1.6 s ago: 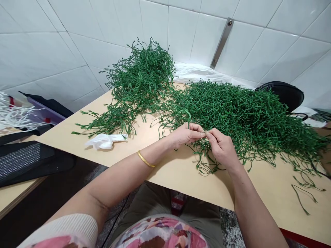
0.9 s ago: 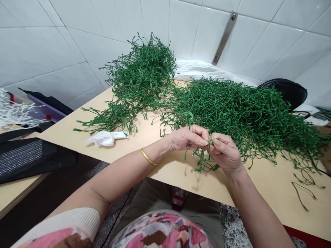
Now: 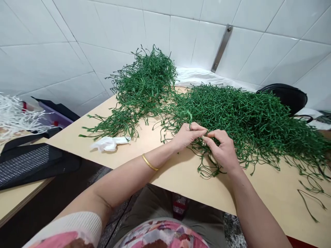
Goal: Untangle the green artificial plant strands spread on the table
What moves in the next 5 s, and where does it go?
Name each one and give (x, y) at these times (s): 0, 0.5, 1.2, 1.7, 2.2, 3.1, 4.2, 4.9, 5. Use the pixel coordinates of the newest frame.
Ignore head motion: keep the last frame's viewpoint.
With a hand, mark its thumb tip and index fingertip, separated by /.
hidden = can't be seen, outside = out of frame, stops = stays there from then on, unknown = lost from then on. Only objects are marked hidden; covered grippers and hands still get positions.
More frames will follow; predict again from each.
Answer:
left hand: (209, 132)/(208, 133) (202, 124)/(202, 129) (209, 129)/(207, 137) (204, 126)/(202, 127) (206, 130)/(208, 129) (209, 140)/(204, 140) (207, 132)/(204, 135) (208, 130)/(204, 135) (211, 134)/(204, 140)
right hand: (205, 138)/(207, 141) (207, 138)/(207, 141) (212, 135)/(211, 136) (213, 135)/(210, 138) (210, 136)/(207, 139) (207, 139)/(204, 138) (206, 141)/(204, 143) (223, 133)/(220, 122) (218, 134)/(214, 124)

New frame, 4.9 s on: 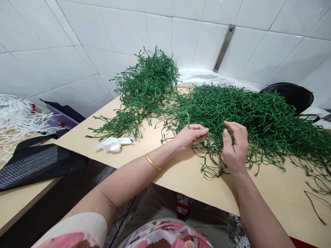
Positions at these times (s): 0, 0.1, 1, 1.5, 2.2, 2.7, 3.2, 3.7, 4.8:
green artificial plant sprig: (201, 136) (202, 138) (206, 140) (202, 134) (192, 132) (171, 125) (200, 125) (212, 134) (202, 182)
left hand: (211, 130)/(207, 135) (214, 134)/(207, 140) (214, 139)/(211, 137) (210, 131)/(209, 130) (206, 117)/(208, 121) (171, 104)/(180, 108) (199, 107)/(212, 112) (218, 123)/(217, 122) (200, 169)/(198, 165)
right hand: (226, 133)/(223, 123) (221, 134)/(217, 125) (214, 137)/(210, 135) (231, 128)/(233, 123) (210, 179)/(207, 163) (200, 145)/(199, 134) (225, 137)/(224, 128) (222, 136)/(223, 142) (232, 208)/(229, 202)

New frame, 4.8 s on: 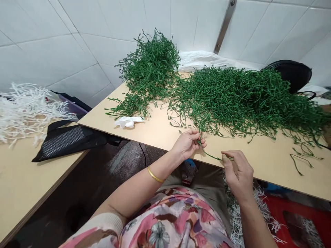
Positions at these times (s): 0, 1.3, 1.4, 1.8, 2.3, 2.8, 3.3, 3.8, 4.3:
green artificial plant sprig: (202, 145) (195, 151) (197, 152) (202, 126) (201, 111) (205, 109) (209, 110) (208, 111) (199, 112)
left hand: (200, 136)/(199, 133) (205, 143)/(201, 141) (207, 145)/(202, 142) (213, 115)/(206, 112) (206, 102)/(201, 98) (208, 105)/(203, 100) (215, 107)/(206, 108) (214, 108)/(205, 108) (204, 103)/(202, 102)
right hand: (225, 159)/(223, 156) (232, 151)/(228, 144) (234, 158)/(231, 149) (225, 137)/(220, 131) (204, 112)/(201, 118) (213, 106)/(213, 105) (215, 106)/(216, 106) (214, 105)/(216, 106) (203, 116)/(201, 118)

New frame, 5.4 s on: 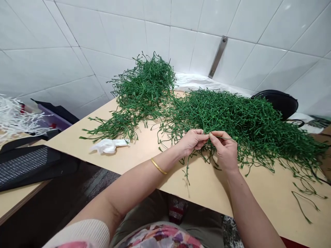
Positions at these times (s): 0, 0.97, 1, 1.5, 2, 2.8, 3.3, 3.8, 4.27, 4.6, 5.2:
green artificial plant sprig: (204, 141) (202, 145) (202, 145) (204, 147) (201, 145) (204, 140) (190, 132) (203, 135) (209, 134) (206, 134) (205, 135)
left hand: (212, 137)/(201, 137) (211, 140)/(202, 138) (211, 140)/(201, 138) (207, 138)/(200, 134) (206, 136)/(201, 134) (204, 128)/(205, 128) (194, 118)/(189, 122) (205, 132)/(203, 129) (208, 134)/(207, 132) (207, 134)/(203, 133) (208, 129)/(199, 133)
right hand: (210, 136)/(210, 135) (210, 138)/(210, 141) (209, 139)/(209, 142) (207, 139)/(204, 140) (204, 139)/(201, 141) (214, 135)/(214, 133) (219, 131)/(214, 125) (210, 131)/(204, 129) (212, 131)/(209, 134) (210, 131)/(207, 136) (211, 134)/(210, 130)

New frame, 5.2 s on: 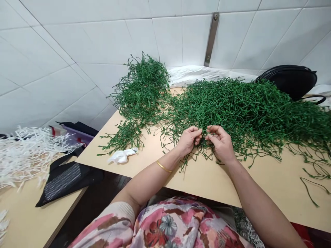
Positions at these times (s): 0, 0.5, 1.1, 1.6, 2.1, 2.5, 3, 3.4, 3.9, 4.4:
left hand: (204, 130)/(197, 133) (204, 133)/(201, 134) (208, 137)/(201, 136) (202, 131)/(200, 132) (207, 136)/(201, 137) (200, 129)/(194, 130) (205, 137)/(201, 134) (209, 136)/(200, 137) (205, 134)/(201, 136) (207, 134)/(205, 137)
right hand: (208, 134)/(207, 129) (210, 130)/(207, 131) (208, 134)/(207, 135) (213, 130)/(213, 131) (214, 129)/(215, 131) (204, 134)/(203, 136) (206, 134)/(204, 133) (209, 134)/(210, 133) (207, 133)/(207, 132) (211, 132)/(210, 133)

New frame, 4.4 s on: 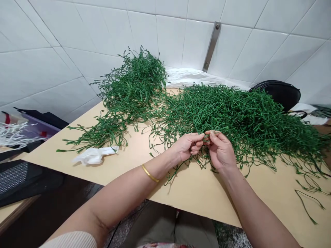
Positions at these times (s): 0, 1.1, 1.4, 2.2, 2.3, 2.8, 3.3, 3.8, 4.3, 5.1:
green artificial plant sprig: (204, 139) (202, 136) (204, 136) (201, 136) (202, 137) (204, 138) (203, 137) (195, 132) (200, 135) (200, 135)
left hand: (206, 135)/(202, 139) (202, 133)/(206, 135) (202, 131)/(201, 139) (205, 134)/(198, 136) (205, 135)/(199, 137) (204, 134)/(199, 136) (205, 136)/(202, 139) (200, 127)/(197, 132) (205, 132)/(200, 134) (201, 132)/(199, 135)
right hand: (210, 133)/(209, 134) (208, 129)/(209, 132) (213, 127)/(212, 133) (202, 132)/(203, 133) (203, 132)/(206, 133) (206, 130)/(207, 133) (214, 126)/(213, 135) (222, 123)/(215, 124) (203, 133)/(201, 132) (204, 133)/(205, 136)

